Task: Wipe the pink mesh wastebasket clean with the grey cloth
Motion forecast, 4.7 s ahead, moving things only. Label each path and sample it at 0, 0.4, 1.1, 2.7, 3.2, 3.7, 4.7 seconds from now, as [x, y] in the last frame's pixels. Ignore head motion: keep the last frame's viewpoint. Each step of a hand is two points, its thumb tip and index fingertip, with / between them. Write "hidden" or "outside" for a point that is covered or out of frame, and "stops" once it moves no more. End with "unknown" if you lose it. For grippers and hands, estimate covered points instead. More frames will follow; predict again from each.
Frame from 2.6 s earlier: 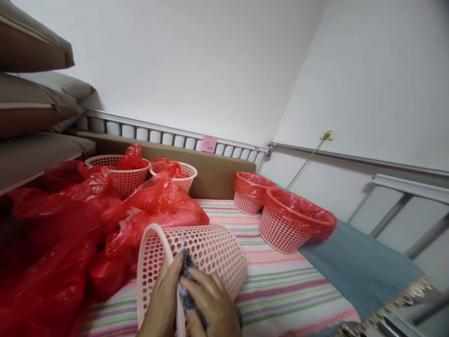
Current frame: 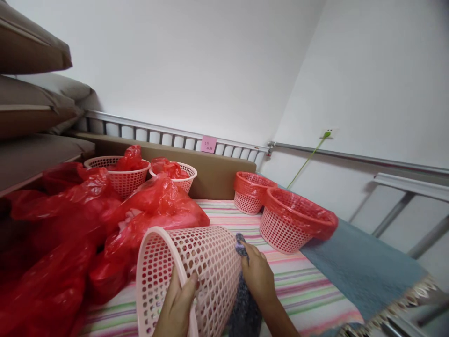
grey cloth: [243, 284] [218, 264] [199, 291] [203, 278] [246, 283] [203, 279] [231, 279]
left hand: [194, 271]/[192, 256] [193, 268]/[196, 257] [189, 267]/[189, 264] [191, 275]/[192, 271] [192, 271]/[200, 270] [190, 279]/[192, 275] [186, 261]/[191, 257]
right hand: [248, 257]/[239, 242] [222, 265]/[211, 245] [207, 311]/[191, 286] [216, 299]/[199, 269] [248, 254]/[241, 242] [211, 297]/[194, 270] [235, 269]/[225, 250]

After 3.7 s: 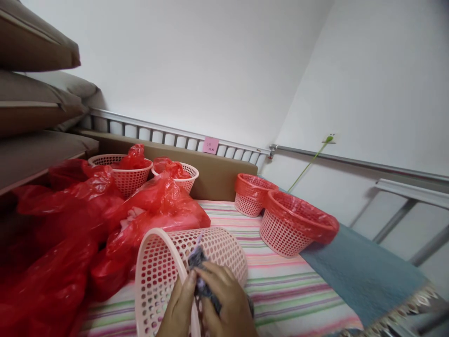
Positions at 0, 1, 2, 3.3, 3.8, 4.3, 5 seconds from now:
grey cloth: [204, 278] [232, 279] [204, 294] [212, 275] [203, 289] [246, 288] [204, 294]
left hand: [192, 278]/[194, 274] [188, 260]/[193, 256] [188, 264]/[191, 259] [197, 271]/[203, 270] [192, 276]/[197, 277] [201, 278]/[205, 263] [197, 280]/[206, 275]
right hand: [212, 296]/[196, 269] [236, 270]/[226, 251] [211, 313]/[188, 281] [222, 294]/[204, 263] [217, 317]/[193, 281] [249, 258]/[239, 242] [216, 327]/[190, 287]

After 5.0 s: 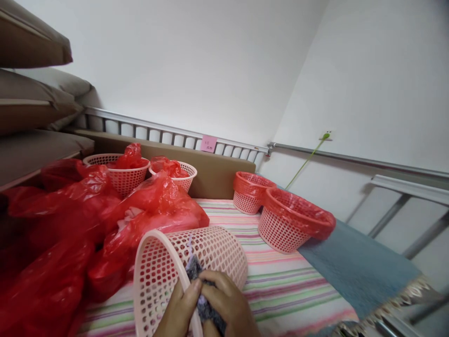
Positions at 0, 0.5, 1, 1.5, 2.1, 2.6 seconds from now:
grey cloth: [203, 294] [206, 289] [246, 282] [214, 268] [205, 299] [239, 283]
left hand: [196, 280]/[205, 275] [200, 279]/[207, 271] [202, 278]/[206, 263] [202, 276]/[207, 264] [199, 283]/[200, 282] [207, 288]/[209, 272]
right hand: [216, 327]/[189, 288] [221, 312]/[196, 284] [248, 258]/[239, 242] [222, 287]/[207, 257] [200, 323]/[190, 298] [241, 263]/[229, 245]

